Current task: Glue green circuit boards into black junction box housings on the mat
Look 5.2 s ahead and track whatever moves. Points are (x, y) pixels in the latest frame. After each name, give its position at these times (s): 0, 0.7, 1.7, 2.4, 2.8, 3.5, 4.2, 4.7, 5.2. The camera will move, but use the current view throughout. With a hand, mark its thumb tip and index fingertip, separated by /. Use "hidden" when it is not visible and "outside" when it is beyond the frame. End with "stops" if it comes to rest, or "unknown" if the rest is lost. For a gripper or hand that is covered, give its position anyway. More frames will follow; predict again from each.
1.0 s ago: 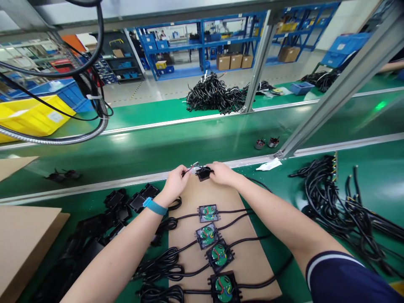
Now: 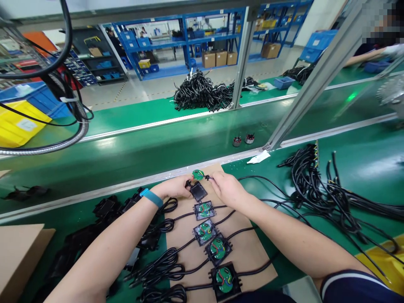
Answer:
round green circuit board with cables: (198, 174) (196, 185) (196, 190) (196, 191) (197, 191) (195, 193) stops
left hand: (191, 197)/(197, 188) (192, 186)/(185, 190) (193, 190)/(189, 189) (192, 190)/(190, 188) (193, 191)/(191, 188) (193, 190)/(191, 188) (186, 193)/(184, 198) (186, 194)/(188, 196) (185, 197)/(188, 200)
right hand: (211, 181)/(210, 182) (207, 190)/(207, 193) (205, 187)/(206, 191) (206, 186)/(207, 191) (207, 186)/(210, 189) (195, 202)/(198, 194) (198, 197)/(199, 196) stops

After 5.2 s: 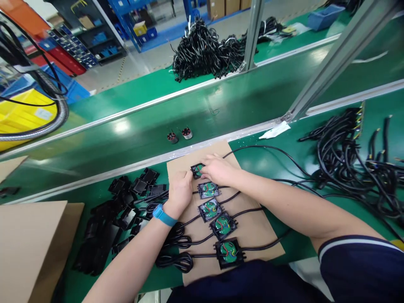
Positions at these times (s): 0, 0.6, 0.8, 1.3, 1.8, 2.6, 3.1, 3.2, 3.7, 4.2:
round green circuit board with cables: (198, 171) (200, 169) (199, 169) (199, 169) (200, 171) (203, 170) (211, 188) (211, 189) hidden hidden
black junction box housing: (198, 171) (198, 169) (198, 170) (198, 170) (200, 171) (203, 170) (210, 188) (210, 189) (207, 204) (198, 190)
junction box with circuit board and cables: (208, 189) (208, 189) (208, 189) (208, 189) (208, 189) (208, 189) (213, 190) (211, 191) (213, 205) (203, 192)
junction box with circuit board and cables: (210, 209) (210, 209) (210, 209) (210, 209) (210, 209) (210, 209) (210, 209) (210, 209) (219, 201) (212, 178)
left hand: (188, 177)/(192, 180) (189, 174)/(190, 178) (189, 173)/(190, 178) (191, 173)/(191, 179) (195, 171)/(192, 169) (190, 180)/(184, 179) (188, 200)/(187, 201) (184, 199)/(184, 201) (190, 227)/(192, 220) (157, 215)/(154, 221)
right hand: (201, 177)/(204, 175) (201, 173)/(194, 168) (202, 174)/(194, 170) (201, 175)/(196, 171) (205, 176)/(196, 170) (219, 168)/(218, 166) (238, 187)/(238, 186) (239, 183)/(239, 183) (258, 188)/(252, 186) (307, 162)/(295, 153)

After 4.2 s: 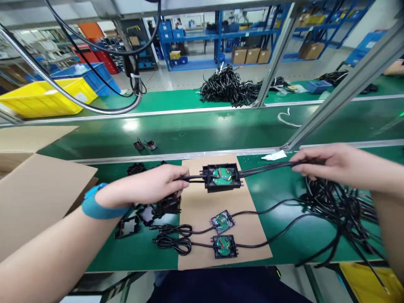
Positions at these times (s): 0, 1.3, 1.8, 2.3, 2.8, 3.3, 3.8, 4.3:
junction box with circuit board and cables: (223, 177) (166, 136) stops
junction box with circuit board and cables: (222, 221) (222, 221) (224, 220) (216, 214) (174, 131) (136, 150) stops
junction box with circuit board and cables: (224, 246) (224, 246) (224, 246) (209, 215) (171, 132) (134, 151) stops
black junction box housing: hidden hidden hidden hidden hidden hidden (159, 172) (200, 171)
black junction box housing: hidden hidden hidden hidden hidden hidden (145, 223) (152, 219)
left hand: (190, 183)/(183, 189) (195, 168)/(189, 169) (191, 227)/(190, 235) (181, 224)/(180, 229) (153, 137)/(155, 141) (149, 152)/(144, 147) (158, 239)/(148, 216) (162, 229)/(156, 217)
right hand: (294, 167)/(288, 164) (265, 209)/(266, 209) (274, 222)/(269, 219) (280, 216)/(279, 220) (239, 115)/(236, 116) (175, 165)/(177, 165) (160, 169)/(162, 174) (197, 172)/(203, 174)

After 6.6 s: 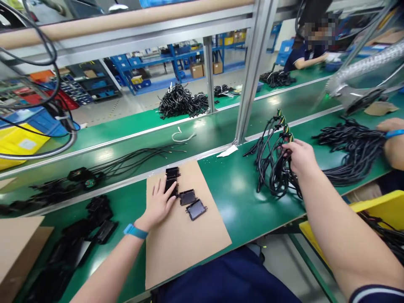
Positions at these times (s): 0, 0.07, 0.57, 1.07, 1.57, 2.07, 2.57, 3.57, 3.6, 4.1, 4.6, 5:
black junction box housing: (187, 197) (187, 197) (195, 186) (190, 193) (185, 199) stops
strip of round circuit boards with cables: hidden (285, 126) (284, 151) (270, 163) (243, 167) (244, 151) (245, 161) (224, 191) (223, 191) (218, 214) (133, 274) (176, 248)
left hand: (176, 197)/(177, 184) (175, 194)/(177, 182) (191, 191)/(190, 177) (193, 213)/(193, 191) (211, 146)/(212, 145) (250, 159)/(235, 158) (254, 177)/(241, 172) (246, 243)/(258, 218) (249, 246)/(260, 221) (258, 237)/(271, 226) (117, 259)/(144, 233) (158, 283)/(172, 226)

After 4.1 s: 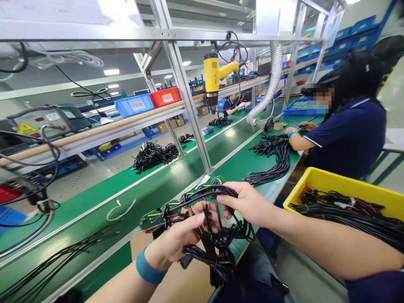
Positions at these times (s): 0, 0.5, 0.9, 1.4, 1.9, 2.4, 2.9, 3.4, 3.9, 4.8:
strip of round circuit boards with cables: (180, 205) outside (179, 299) outside (179, 301) outside stops
round green circuit board with cables: hidden hidden hidden hidden hidden (163, 240) (155, 218) (151, 214) (157, 204) (159, 220)
round green circuit board with cables: hidden hidden hidden hidden hidden (159, 247) (151, 222) hidden hidden (152, 237)
left hand: (206, 213)/(220, 210) outside/(140, 283) outside/(169, 277) (179, 260)/(174, 259) (179, 268)/(173, 265) (159, 250)/(158, 250) (159, 223)/(154, 234) (153, 219)/(153, 218) (128, 210)/(134, 208) (134, 240)/(140, 233)
right hand: (216, 199)/(221, 204) (218, 205)/(221, 201) (221, 222)/(221, 210) (188, 232)/(194, 233) (194, 235)/(198, 235) (177, 220)/(189, 219) (169, 206)/(177, 207) (147, 217)/(155, 218) (149, 200)/(154, 200) (162, 212)/(168, 210)

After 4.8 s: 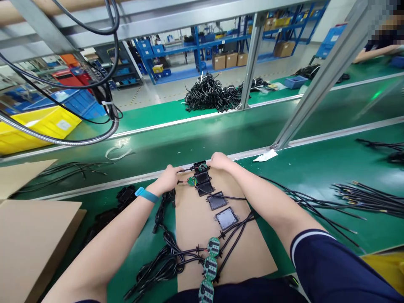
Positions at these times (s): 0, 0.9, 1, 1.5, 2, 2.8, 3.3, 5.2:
strip of round circuit boards with cables: (210, 268) (210, 268) (210, 268) (210, 268) (210, 268) (210, 268) (213, 275) (211, 296)
round green circuit board with cables: (192, 181) (184, 182) (178, 182) (187, 176) (200, 175) stops
round green circuit board with cables: (213, 247) (213, 247) (213, 247) (213, 247) (213, 247) (213, 247) (216, 250) (206, 193)
left hand: (178, 176)/(182, 172) (182, 184)/(183, 181) (176, 184)/(180, 180) (186, 180)/(185, 174) (202, 178)/(195, 177) (198, 163)/(193, 166) (221, 262)/(216, 250) (206, 195)/(199, 190)
right hand: (208, 164)/(213, 165) (263, 175)/(265, 179) (277, 169)/(279, 171) (278, 161)/(284, 162) (241, 165)/(244, 163) (219, 173)/(218, 169) (242, 231)/(245, 228) unknown

